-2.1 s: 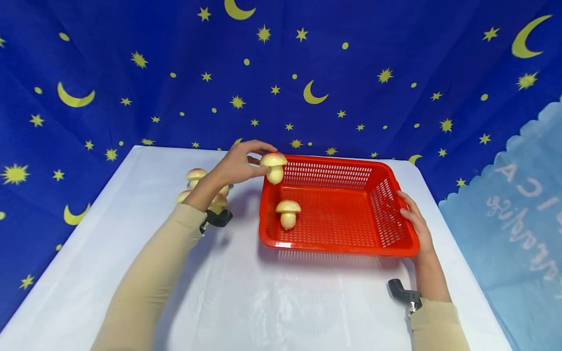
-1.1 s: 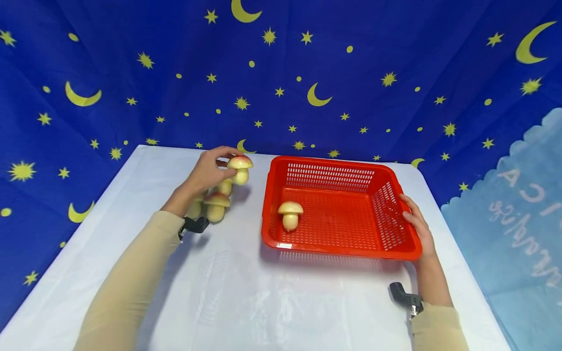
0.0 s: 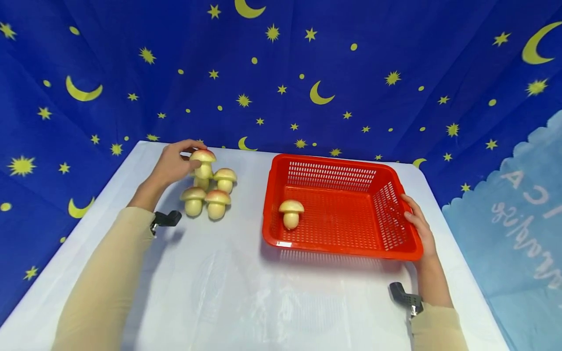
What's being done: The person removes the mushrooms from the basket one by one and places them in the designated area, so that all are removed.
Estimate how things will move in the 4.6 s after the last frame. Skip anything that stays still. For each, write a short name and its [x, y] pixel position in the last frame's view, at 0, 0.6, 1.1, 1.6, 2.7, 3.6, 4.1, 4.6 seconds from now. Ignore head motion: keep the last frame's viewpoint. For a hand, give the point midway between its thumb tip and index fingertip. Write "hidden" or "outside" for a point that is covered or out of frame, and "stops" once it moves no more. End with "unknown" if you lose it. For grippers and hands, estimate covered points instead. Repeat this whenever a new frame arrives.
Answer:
toy mushroom with reddish-yellow cap: [203, 162] [188, 161] [170, 170] [180, 176] [184, 176] stops
left hand: [200, 155] [184, 153] [166, 162] [175, 167] [181, 167] [182, 160] [193, 150] [225, 151]

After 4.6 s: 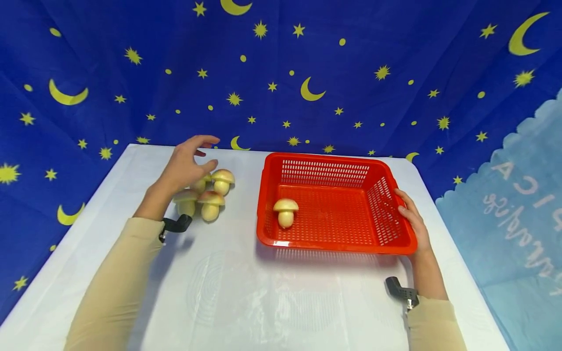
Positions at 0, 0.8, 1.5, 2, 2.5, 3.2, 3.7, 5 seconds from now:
toy mushroom with yellow cap: [285, 212] [285, 212] [285, 212] [287, 213] [289, 210] [293, 198] [288, 189] [228, 179]
left hand: [215, 152] [273, 178] [297, 194] [294, 203] [292, 207] [293, 191] [286, 182] [227, 171]

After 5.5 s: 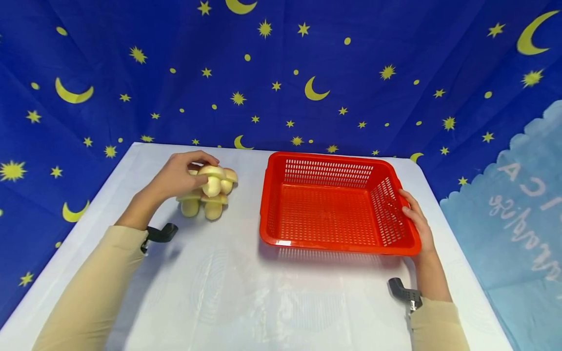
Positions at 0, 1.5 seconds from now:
toy mushroom with yellow cap: [212, 180] [164, 192]
left hand: [209, 171] [164, 184]

